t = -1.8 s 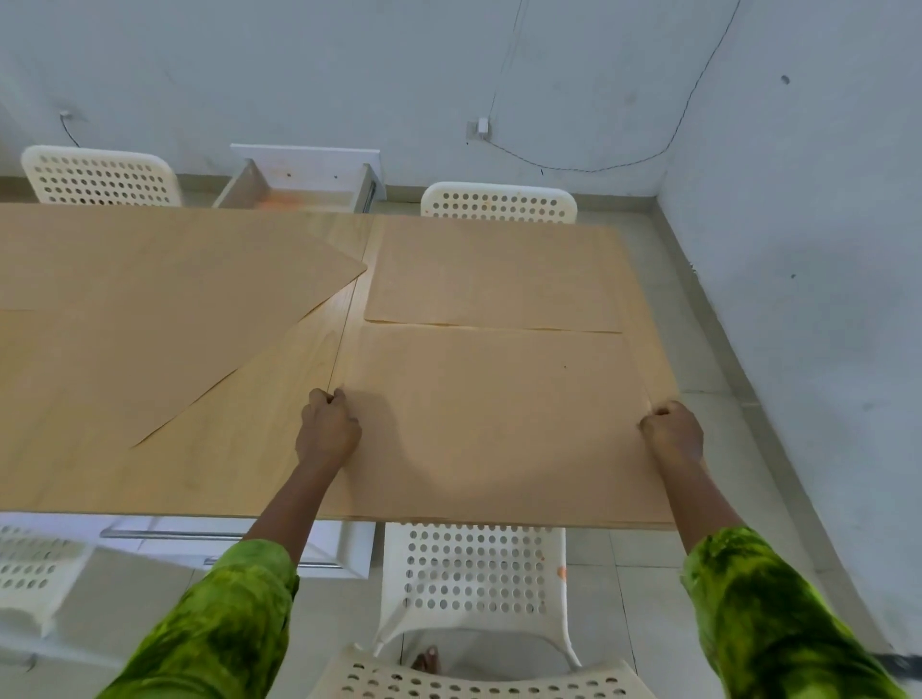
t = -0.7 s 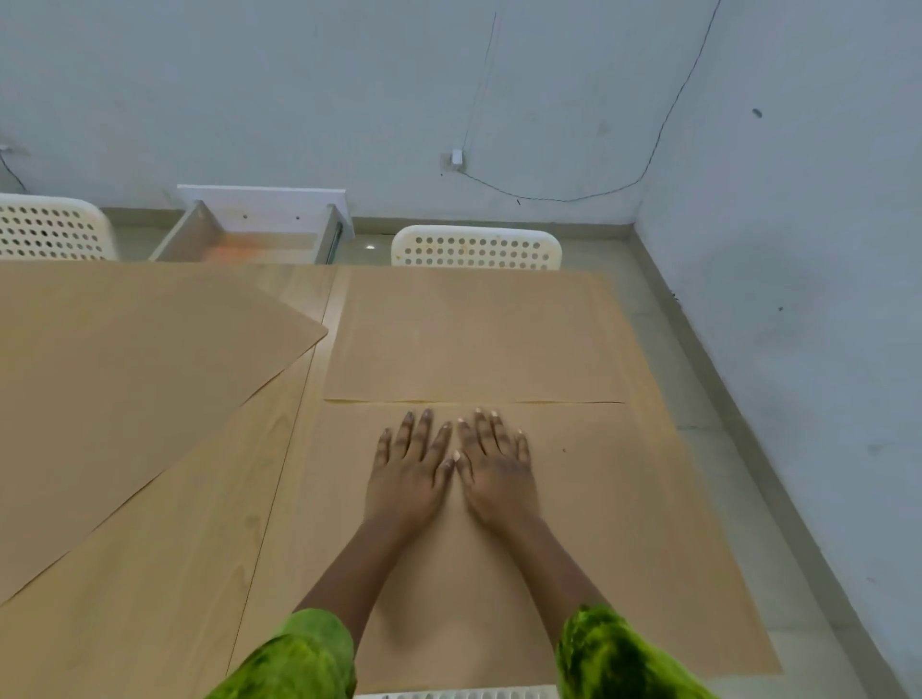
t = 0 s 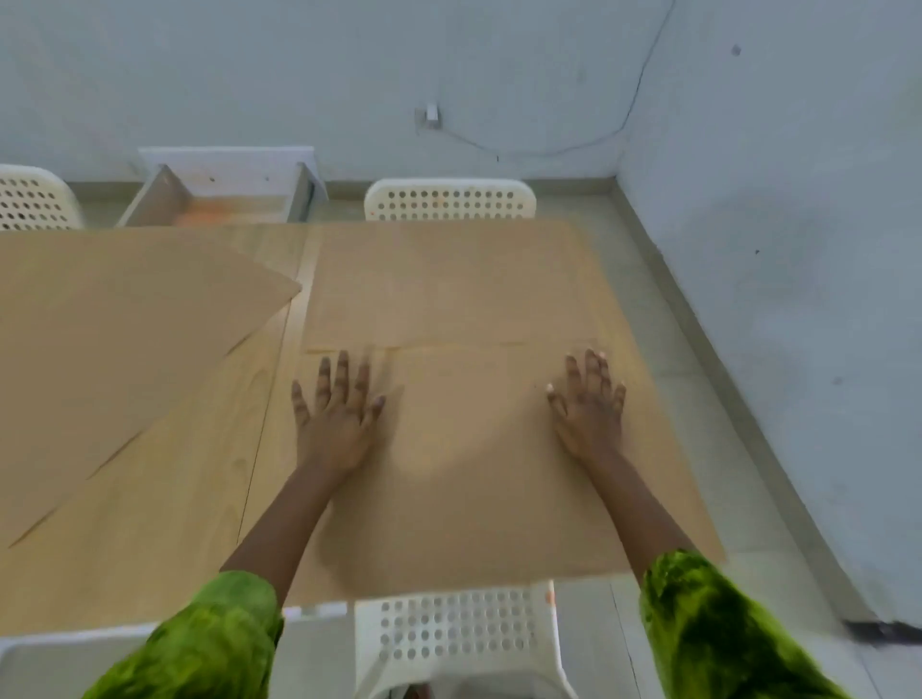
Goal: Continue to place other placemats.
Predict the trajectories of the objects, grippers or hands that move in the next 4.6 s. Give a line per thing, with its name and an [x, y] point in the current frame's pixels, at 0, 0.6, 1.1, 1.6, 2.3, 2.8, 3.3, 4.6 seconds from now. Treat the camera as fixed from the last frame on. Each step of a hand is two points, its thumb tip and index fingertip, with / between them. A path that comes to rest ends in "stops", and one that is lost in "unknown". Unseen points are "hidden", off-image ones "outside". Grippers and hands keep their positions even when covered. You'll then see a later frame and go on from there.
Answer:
tan placemat: [101, 360] [101, 360] [101, 360] [101, 360] [101, 360] [104, 372] [143, 367] outside
left hand: [379, 394]/[358, 356] [443, 503]/[428, 454] [363, 496]/[342, 450] [294, 516]/[299, 496] outside outside outside outside
right hand: [551, 384]/[570, 357] [498, 503]/[501, 457] [598, 489]/[604, 445] [470, 506]/[458, 480] [104, 548]/[84, 546] [102, 379]/[89, 373] [138, 347]/[152, 332] outside

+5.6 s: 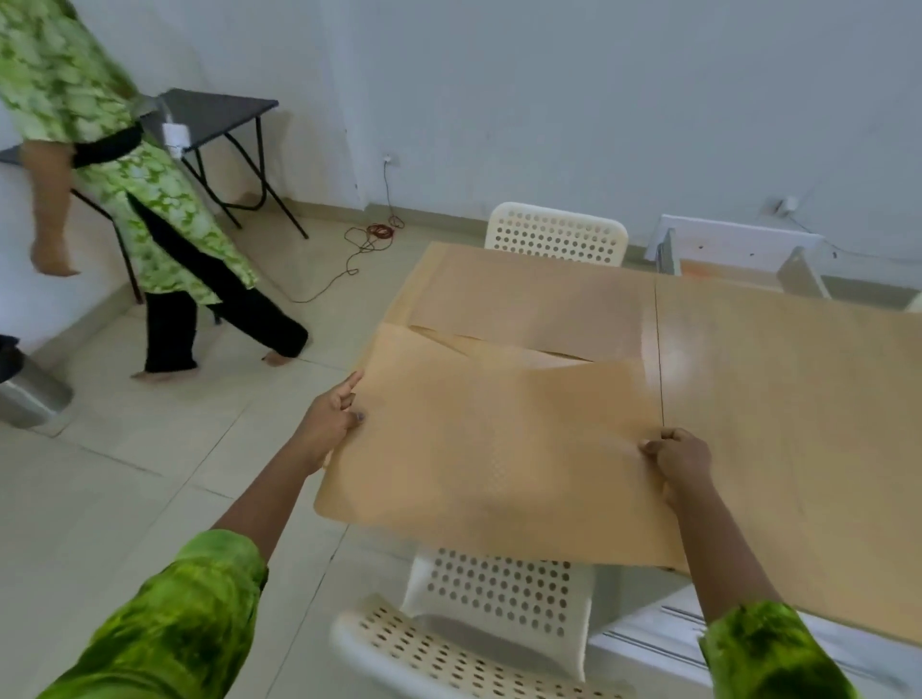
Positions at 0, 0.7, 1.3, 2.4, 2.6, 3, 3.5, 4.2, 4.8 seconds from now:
tan placemat: [504, 450] [504, 434] [501, 433] [495, 428] stops
left hand: [360, 419]/[361, 370] [385, 394]/[379, 377] [388, 393]/[378, 371] [403, 372]/[396, 349] [474, 362]/[472, 338] [472, 380]/[475, 369] [432, 361]/[432, 340] [455, 439]/[454, 425] [407, 418]/[404, 391]
right hand: [639, 445]/[644, 434] [647, 446]/[656, 433] [638, 449]/[650, 440] [607, 415]/[626, 405] [525, 373]/[537, 362] [503, 371]/[517, 353] [595, 383]/[625, 367] [514, 449]/[534, 422] [592, 463]/[614, 441]

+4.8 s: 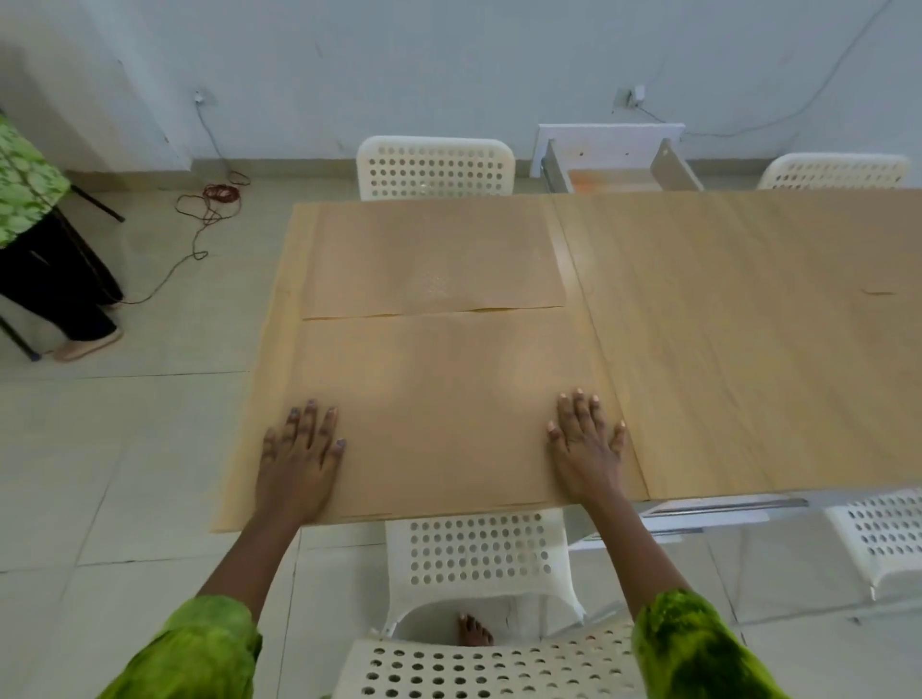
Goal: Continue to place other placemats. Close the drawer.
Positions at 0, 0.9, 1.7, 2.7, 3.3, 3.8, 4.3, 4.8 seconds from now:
left hand: [339, 438]/[324, 404] [7, 461]/[41, 443] [50, 226]/[72, 223] [219, 59]/[233, 62] [352, 16]/[361, 19] [447, 18]/[453, 21] [553, 32]/[558, 37] [617, 65]/[617, 74]
right hand: [553, 423]/[566, 391] [225, 454]/[191, 456] [185, 255]/[171, 249] [291, 104]/[284, 97] [396, 61]/[394, 57] [463, 64]/[460, 52] [545, 81]/[546, 70] [574, 101]/[581, 93]

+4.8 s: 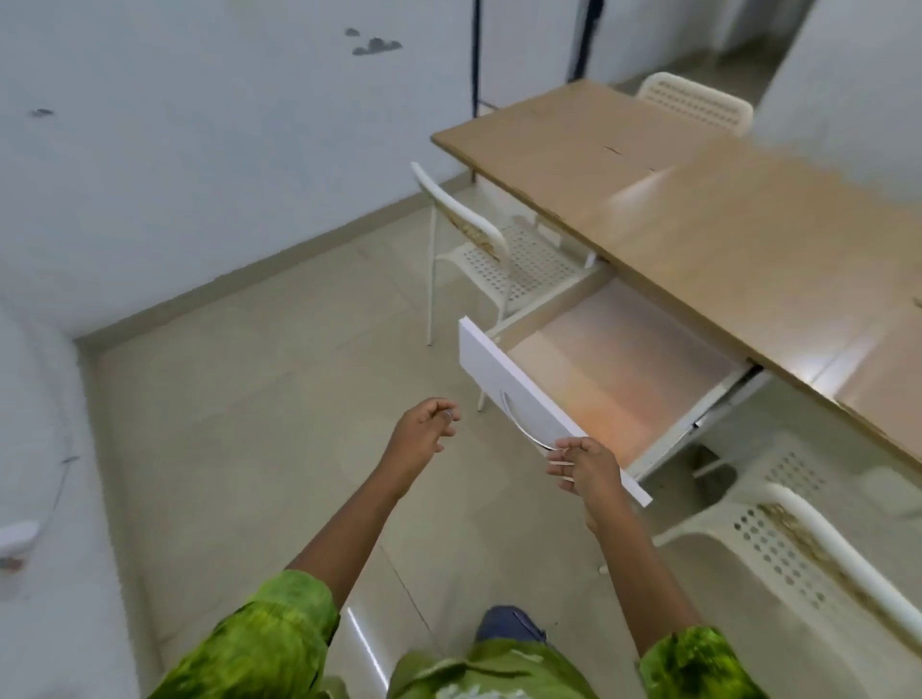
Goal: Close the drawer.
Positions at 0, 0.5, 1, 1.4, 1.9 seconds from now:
white drawer: [612, 378] [595, 370] [602, 363] [627, 350] [650, 333]
left hand: [446, 412]/[460, 407] [485, 350]/[481, 360] [497, 296]/[506, 336] [547, 270]/[544, 301] [595, 243]/[592, 271]
right hand: [570, 456]/[556, 447] [582, 452]/[579, 456] [624, 441]/[603, 443] [671, 397]/[647, 405] [718, 353]/[693, 359]

